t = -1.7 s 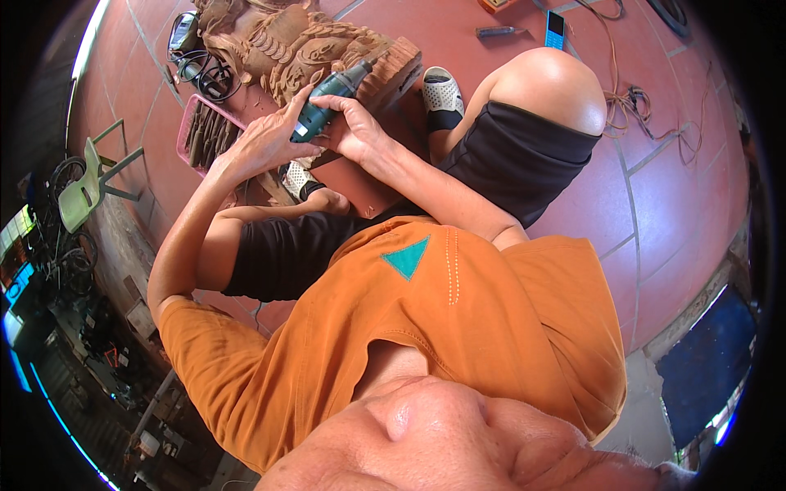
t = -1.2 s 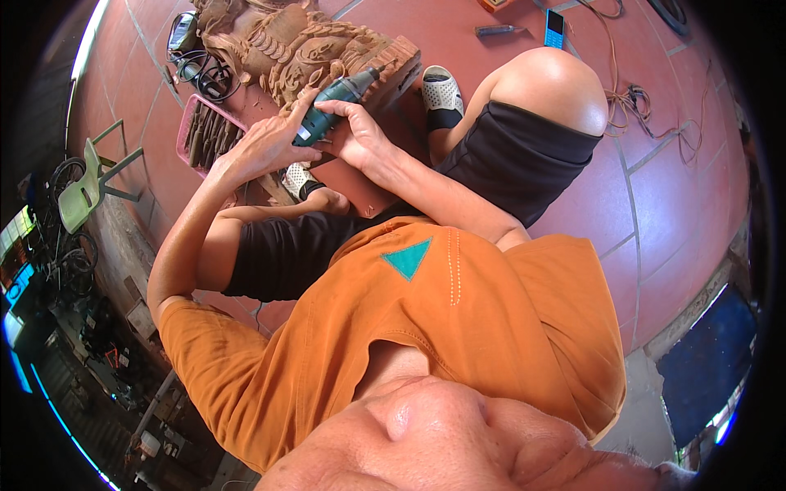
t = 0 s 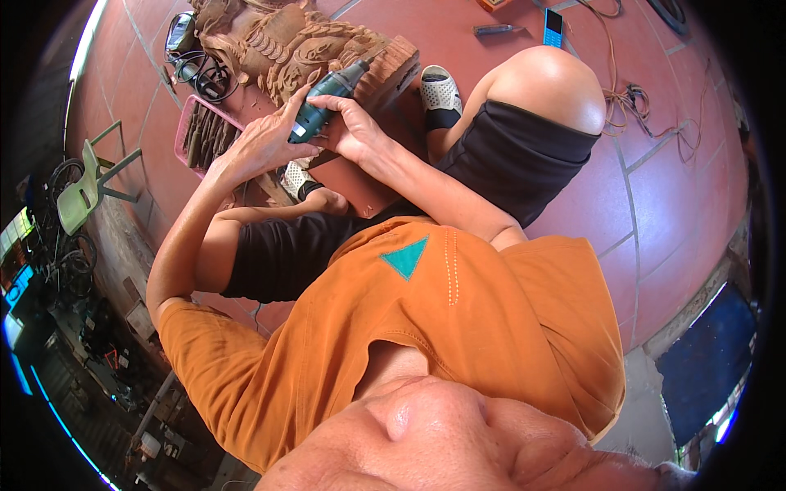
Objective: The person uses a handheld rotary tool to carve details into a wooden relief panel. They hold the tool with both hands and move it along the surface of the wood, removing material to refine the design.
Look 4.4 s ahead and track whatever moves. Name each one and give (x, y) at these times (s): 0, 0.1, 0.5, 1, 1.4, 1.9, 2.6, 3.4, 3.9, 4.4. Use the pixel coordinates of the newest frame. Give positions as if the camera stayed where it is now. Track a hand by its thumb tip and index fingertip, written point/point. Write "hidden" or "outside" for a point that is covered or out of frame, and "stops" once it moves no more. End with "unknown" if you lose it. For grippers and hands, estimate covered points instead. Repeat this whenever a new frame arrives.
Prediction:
teal handheld rotary tool: (325, 98) (326, 98) (333, 97) (341, 95) (339, 96) (335, 95) (333, 92) (333, 102) (289, 127) (240, 145)
left hand: (311, 150)/(304, 86) (311, 150)/(305, 85) (312, 149)/(311, 82) (317, 148)/(318, 77) (316, 146)/(318, 76) (316, 144)/(313, 75) (315, 142)/(309, 72) (313, 150)/(315, 82) (271, 177)/(271, 109) (232, 201)/(218, 139)
right hand: (313, 100)/(311, 95) (313, 101)/(312, 96) (321, 98)/(319, 91) (330, 96)/(326, 88) (329, 95)/(325, 88) (323, 95)/(322, 85) (321, 91)/(321, 82) (326, 102)/(317, 96) (280, 121)/(276, 117) (233, 141)/(233, 139)

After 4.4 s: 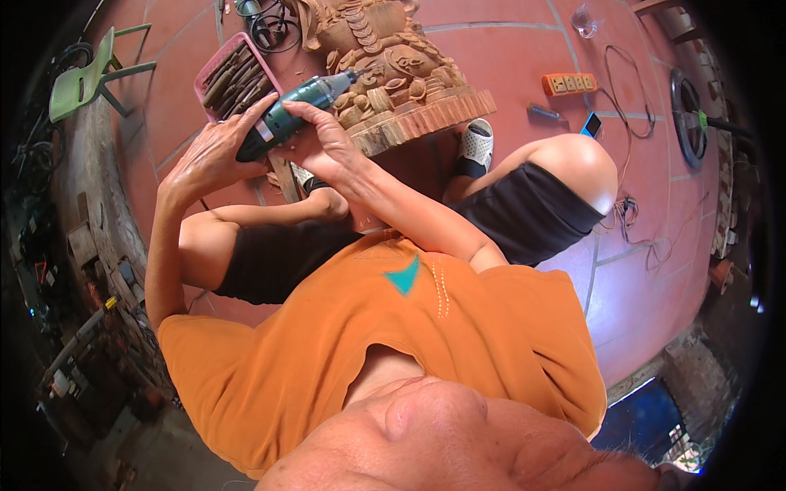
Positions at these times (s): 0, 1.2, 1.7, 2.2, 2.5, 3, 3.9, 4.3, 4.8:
teal handheld rotary tool: (295, 112) (321, 98) (325, 94) (332, 92) (334, 91) (329, 93) (324, 100) stops
left hand: (256, 168)/(275, 93) (288, 137)/(312, 76) (298, 134)/(322, 72) (303, 130)/(331, 69) (304, 131)/(331, 68) (300, 132)/(326, 71) (299, 139)/(322, 76) (291, 142)/(318, 79) (287, 139)/(316, 81)
right hand: (291, 104)/(287, 101) (315, 87)/(304, 84) (325, 80)/(308, 79) (333, 78)/(315, 76) (334, 76)/(317, 76) (329, 81)/(313, 79) (322, 88)/(308, 85) (321, 90)/(307, 88) (320, 93)/(305, 91)

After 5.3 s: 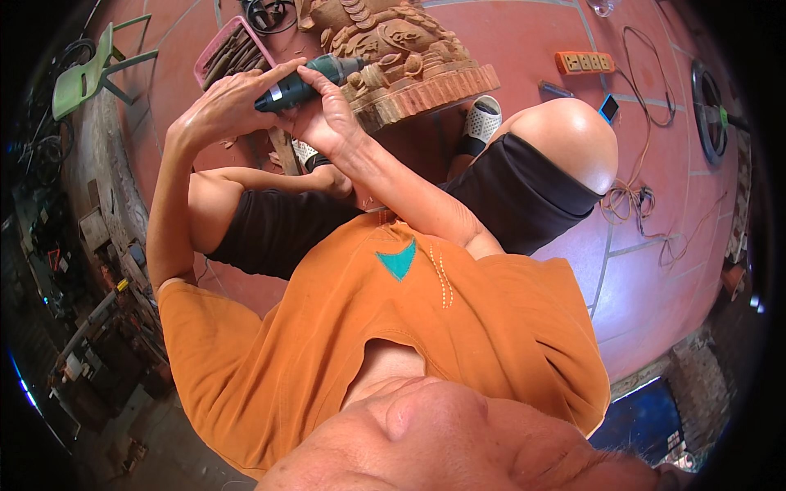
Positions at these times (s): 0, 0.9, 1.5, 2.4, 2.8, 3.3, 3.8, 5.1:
teal handheld rotary tool: (306, 81) (321, 74) (317, 78) (309, 84) (307, 85) (302, 90) (301, 90) (303, 96)
left hand: (277, 124)/(299, 60) (296, 117)/(317, 52) (293, 121)/(315, 56) (278, 128)/(302, 65) (278, 128)/(300, 66) (269, 129)/(294, 68) (276, 134)/(293, 70) (279, 140)/(297, 75)
right hand: (304, 69)/(290, 68) (320, 60)/(306, 58) (317, 65)/(302, 64) (307, 73)/(294, 70) (305, 74)/(293, 73) (299, 78)/(286, 77) (298, 79)/(286, 79) (299, 86)/(287, 84)

